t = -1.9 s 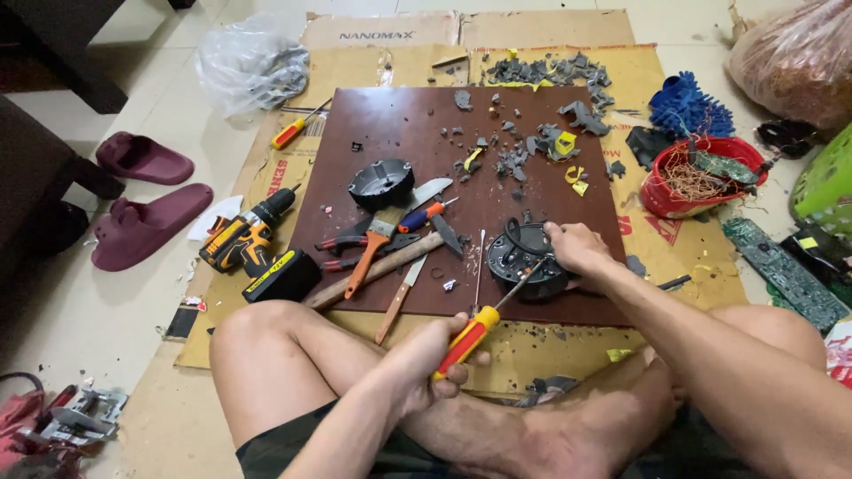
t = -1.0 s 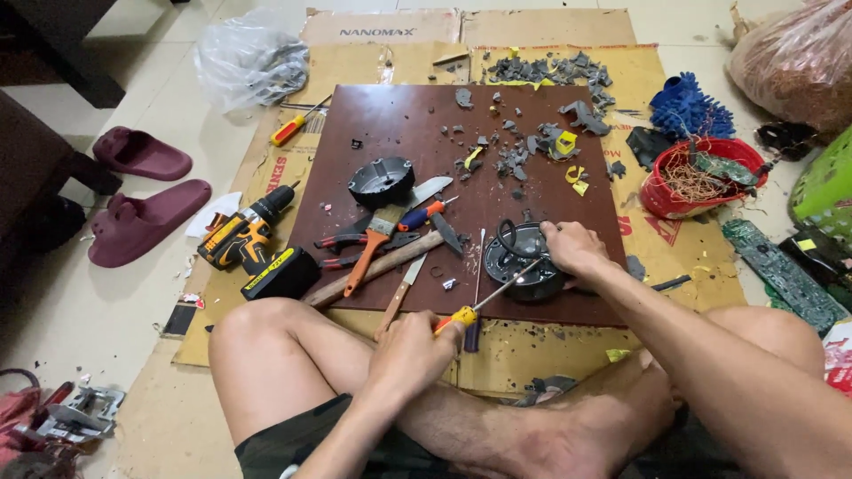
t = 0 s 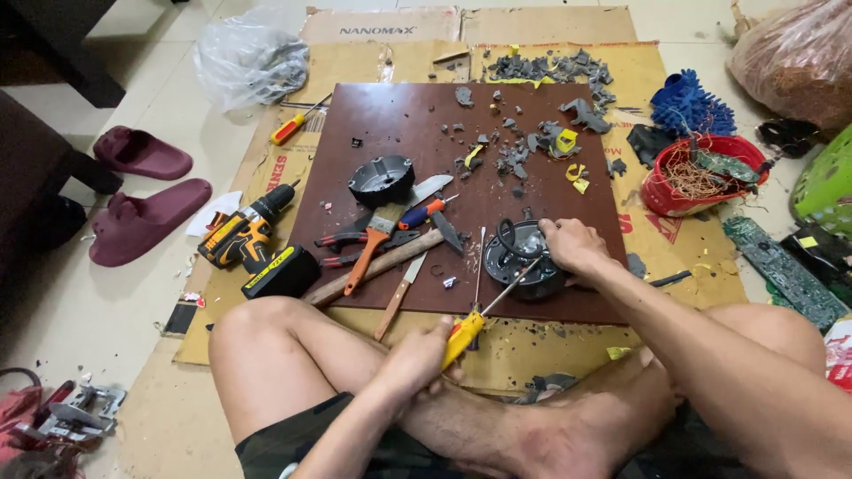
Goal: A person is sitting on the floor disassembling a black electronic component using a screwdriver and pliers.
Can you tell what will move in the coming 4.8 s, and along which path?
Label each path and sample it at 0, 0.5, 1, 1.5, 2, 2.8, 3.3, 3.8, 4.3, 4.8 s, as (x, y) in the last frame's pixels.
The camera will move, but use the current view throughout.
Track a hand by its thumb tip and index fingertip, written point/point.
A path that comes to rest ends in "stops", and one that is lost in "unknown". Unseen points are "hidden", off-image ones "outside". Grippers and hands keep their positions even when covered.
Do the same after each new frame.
left hand: (451, 315)/(461, 359) (467, 307)/(481, 349) (489, 308)/(468, 341) (491, 336)/(456, 341) (492, 346)/(462, 337) (479, 333)/(448, 332) (485, 339)/(455, 336) (478, 328)/(448, 330) (502, 338)/(470, 327) (510, 327)/(487, 351)

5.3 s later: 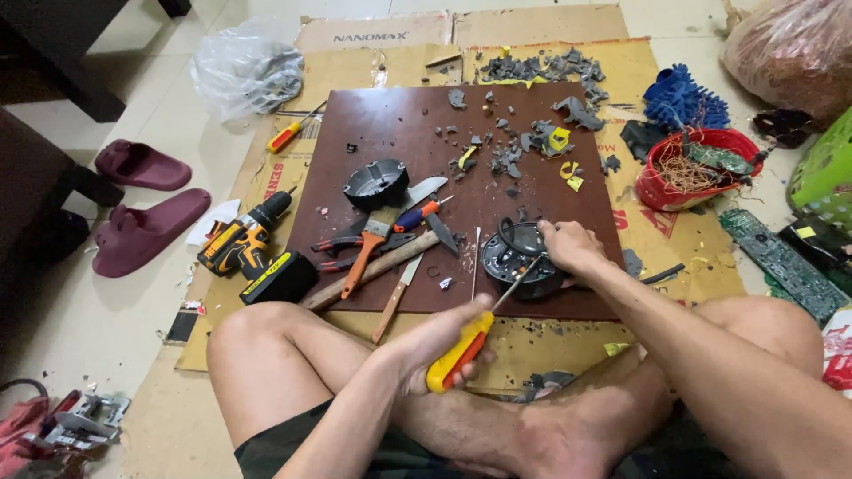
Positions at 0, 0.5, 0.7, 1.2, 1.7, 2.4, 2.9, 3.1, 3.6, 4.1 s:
round black electronic component with cable: (522, 261) (523, 260) (522, 259) (539, 244) (555, 241) (527, 253) (529, 249) stops
large yellow and red screwdriver: (485, 319) (483, 312) (479, 316) (437, 296) (433, 271) stops
blue-handled flat screwdriver: (473, 291) (473, 291) (473, 291) (473, 291) (473, 285) (487, 308) (489, 304) (488, 307) (498, 296) (502, 284)
left hand: (480, 298)/(485, 349) (473, 303)/(489, 332) (473, 310)/(484, 335) (441, 294)/(434, 305) (469, 315)/(464, 297) (486, 320)/(496, 320) (483, 319)/(498, 305) (484, 327)/(497, 311) (492, 320)/(511, 308) (494, 304)/(514, 293)
right hand: (538, 219)/(550, 234) (541, 220)/(552, 235) (543, 217)/(551, 231) (573, 235)/(570, 252) (574, 240)/(572, 257) (540, 255)/(550, 254) (548, 239)/(548, 255) stops

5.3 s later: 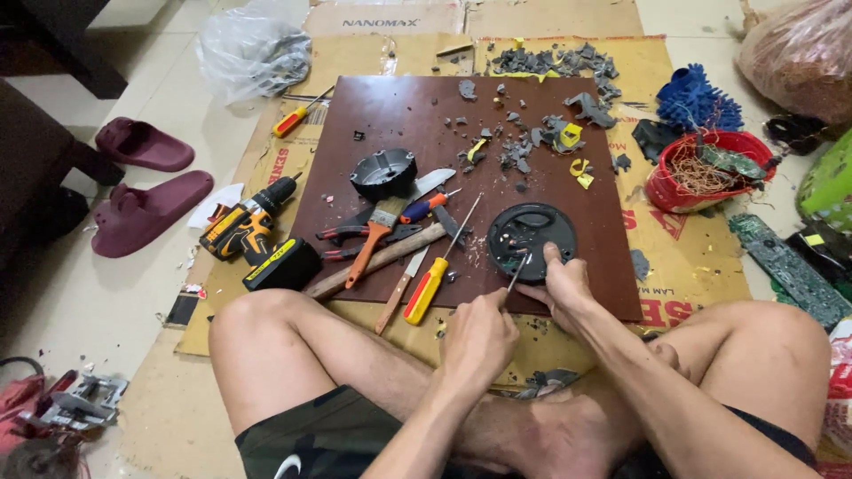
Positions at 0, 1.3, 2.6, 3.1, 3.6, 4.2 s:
round black electronic component with cable: (531, 242) (541, 224) (525, 228) (538, 227) (572, 236) (560, 242)
large yellow and red screwdriver: (439, 266) (439, 266) (439, 266) (439, 266) (442, 267) (500, 294)
blue-handled flat screwdriver: (506, 295) (478, 303) (468, 309) (444, 298) (490, 326) (490, 326)
left hand: (505, 320)/(513, 304) (485, 319)/(491, 292) (464, 331)/(460, 309) (445, 323)/(450, 309) (439, 295)/(426, 284) (498, 315)/(497, 298)
right hand: (547, 242)/(553, 261) (564, 218)/(560, 240) (670, 165)/(665, 167) (562, 222)/(565, 232) (605, 218)/(599, 228) (587, 217)/(589, 216)

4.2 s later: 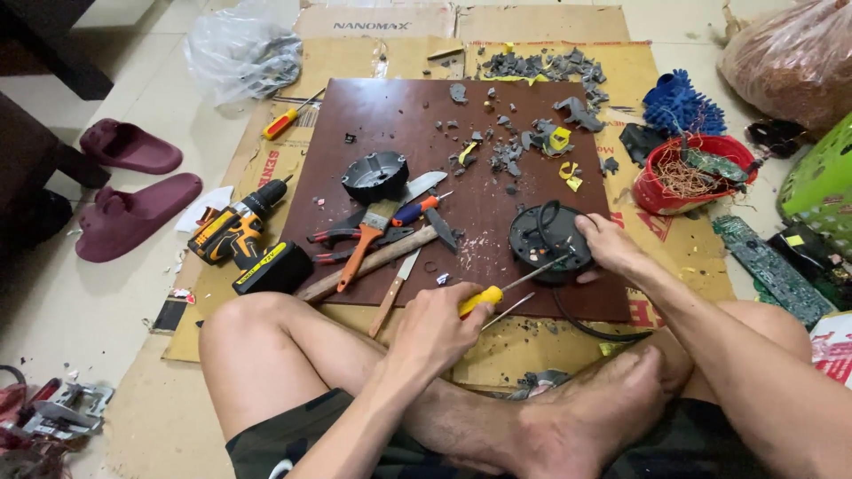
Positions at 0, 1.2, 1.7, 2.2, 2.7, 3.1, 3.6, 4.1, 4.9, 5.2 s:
large yellow and red screwdriver: (491, 295) (510, 266) (511, 264) (518, 268) (518, 266) (514, 275) (512, 306) (513, 312) (477, 287) (482, 298)
left hand: (489, 316)/(488, 299) (498, 280)/(494, 278) (501, 277)/(496, 276) (511, 280)/(503, 277) (511, 279)/(502, 279) (510, 280)/(505, 290) (513, 335)/(494, 322) (507, 299)/(513, 334) (466, 308)/(444, 298) (477, 328)/(442, 313)
right hand: (576, 219)/(578, 218) (577, 217)/(572, 225) (578, 216)/(573, 225) (578, 217)/(573, 226) (577, 217)/(573, 227) (580, 219)/(577, 226) (574, 212)/(569, 226) (578, 226)/(571, 238) stops

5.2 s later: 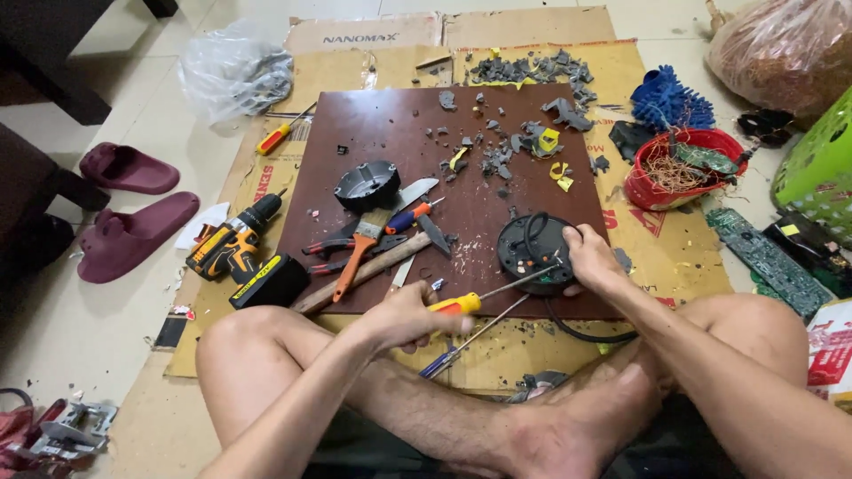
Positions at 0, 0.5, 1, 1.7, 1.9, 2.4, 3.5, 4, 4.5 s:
round black electronic component with cable: (538, 254) (536, 254) (533, 260) (530, 258) (530, 257) (529, 258) (525, 258) stops
large yellow and red screwdriver: (470, 302) (464, 305) (462, 311) (463, 315) (466, 313) (462, 317) (457, 319) (451, 316) (442, 300)
left hand: (469, 332)/(435, 319) (452, 295)/(442, 324) (436, 298)/(439, 320) (437, 307)/(439, 336) (469, 320)/(442, 328) (451, 293)/(448, 338) (443, 300)/(433, 321) (439, 296)/(426, 332) (446, 292)/(418, 300)

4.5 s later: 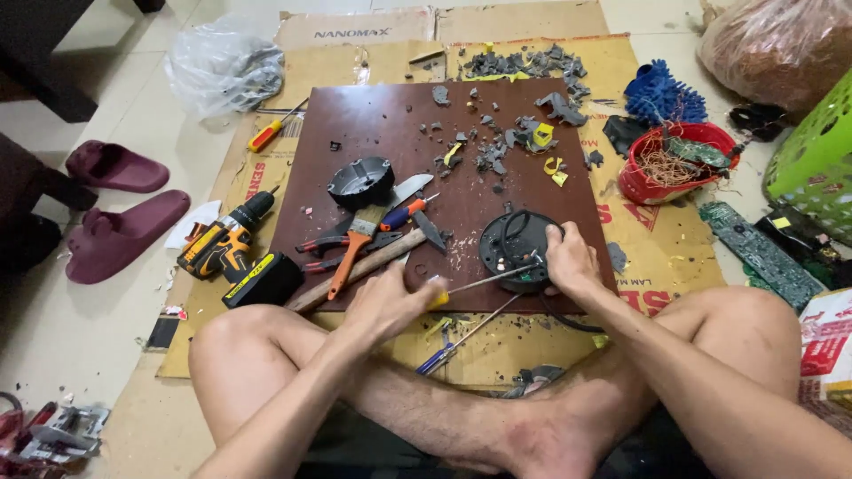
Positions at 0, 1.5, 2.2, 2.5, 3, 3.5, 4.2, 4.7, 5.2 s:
large yellow and red screwdriver: (442, 295) (440, 294) (449, 308) (443, 295) (437, 287) (443, 295) (437, 288) (454, 307) (450, 311)
left hand: (446, 287)/(417, 296) (432, 289)/(418, 317) (456, 339)/(436, 315) (444, 303)/(424, 314) (436, 293)/(427, 293) (441, 313)/(428, 298) (435, 305)/(419, 294) (464, 331)/(437, 318) (449, 296)/(446, 333)

